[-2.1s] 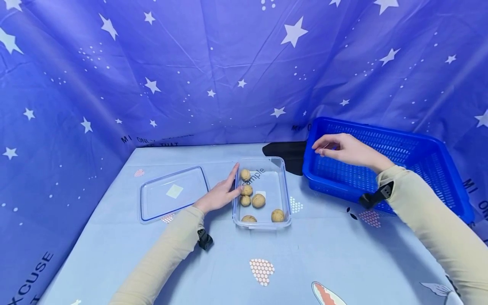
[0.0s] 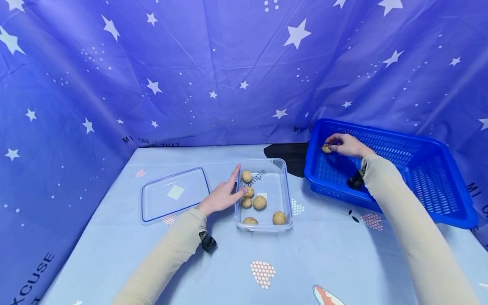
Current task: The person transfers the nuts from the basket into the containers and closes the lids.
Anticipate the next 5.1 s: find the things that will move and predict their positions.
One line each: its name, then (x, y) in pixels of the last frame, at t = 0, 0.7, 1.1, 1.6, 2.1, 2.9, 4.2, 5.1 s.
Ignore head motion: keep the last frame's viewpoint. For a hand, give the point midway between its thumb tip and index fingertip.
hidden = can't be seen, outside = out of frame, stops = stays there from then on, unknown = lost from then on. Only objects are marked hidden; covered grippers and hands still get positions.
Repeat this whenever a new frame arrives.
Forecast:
small round tan nut: (327, 149) (326, 155) (325, 152) (326, 146) (325, 143) (313, 150) (284, 177) (262, 188)
right hand: (332, 146) (331, 154) (330, 151) (331, 144) (330, 140) (319, 149) (288, 176) (281, 177)

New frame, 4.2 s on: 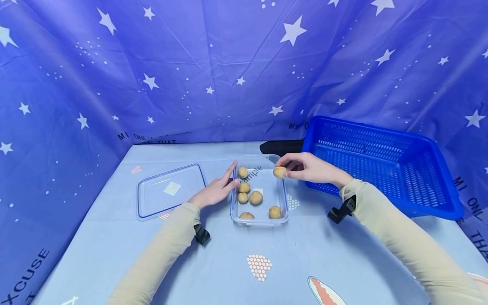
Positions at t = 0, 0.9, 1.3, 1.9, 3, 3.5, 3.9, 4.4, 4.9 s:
small round tan nut: (280, 172) (259, 183) stops
clear plastic lid with blue seal: (172, 190) (172, 190) (172, 190) (172, 190) (172, 190) (171, 190) (171, 190) (174, 185) (178, 172)
right hand: (284, 171) (277, 173) (276, 169) (258, 169) (220, 166) (203, 166) (202, 170) (204, 166) (214, 155)

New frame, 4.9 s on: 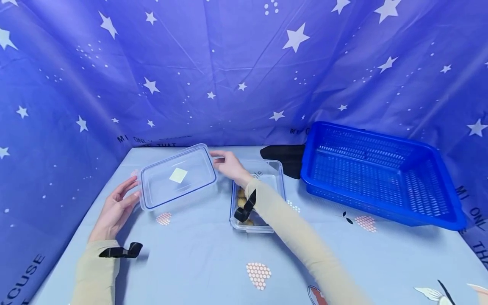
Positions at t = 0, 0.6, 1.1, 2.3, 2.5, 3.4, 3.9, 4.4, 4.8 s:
clear plastic lid with blue seal: (178, 177) (211, 171) (231, 167) (262, 139) (261, 145) (260, 166) (253, 179) (252, 166) (259, 174)
left hand: (140, 185) (175, 177) (193, 170) (219, 153) (219, 156) (223, 161) (236, 165) (232, 160) (237, 170)
right hand: (214, 160) (247, 155) (271, 153) (305, 140) (306, 141) (300, 147) (293, 153) (287, 157) (283, 165)

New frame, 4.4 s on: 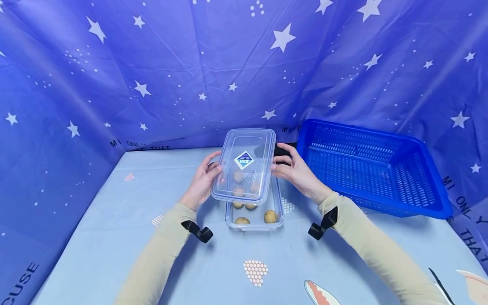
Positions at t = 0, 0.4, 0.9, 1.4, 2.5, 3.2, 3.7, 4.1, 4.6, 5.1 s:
clear plastic lid with blue seal: (245, 165) (252, 172) (253, 182) (254, 185) (253, 188) (242, 178) stops
clear plastic food container: (255, 197) (255, 197) (255, 197) (255, 197) (253, 195) (243, 184) stops
left hand: (225, 160) (231, 169) (234, 181) (235, 184) (233, 185) (223, 174) stops
right hand: (279, 155) (275, 163) (275, 171) (276, 174) (275, 177) (264, 166) (264, 165) (267, 163) stops

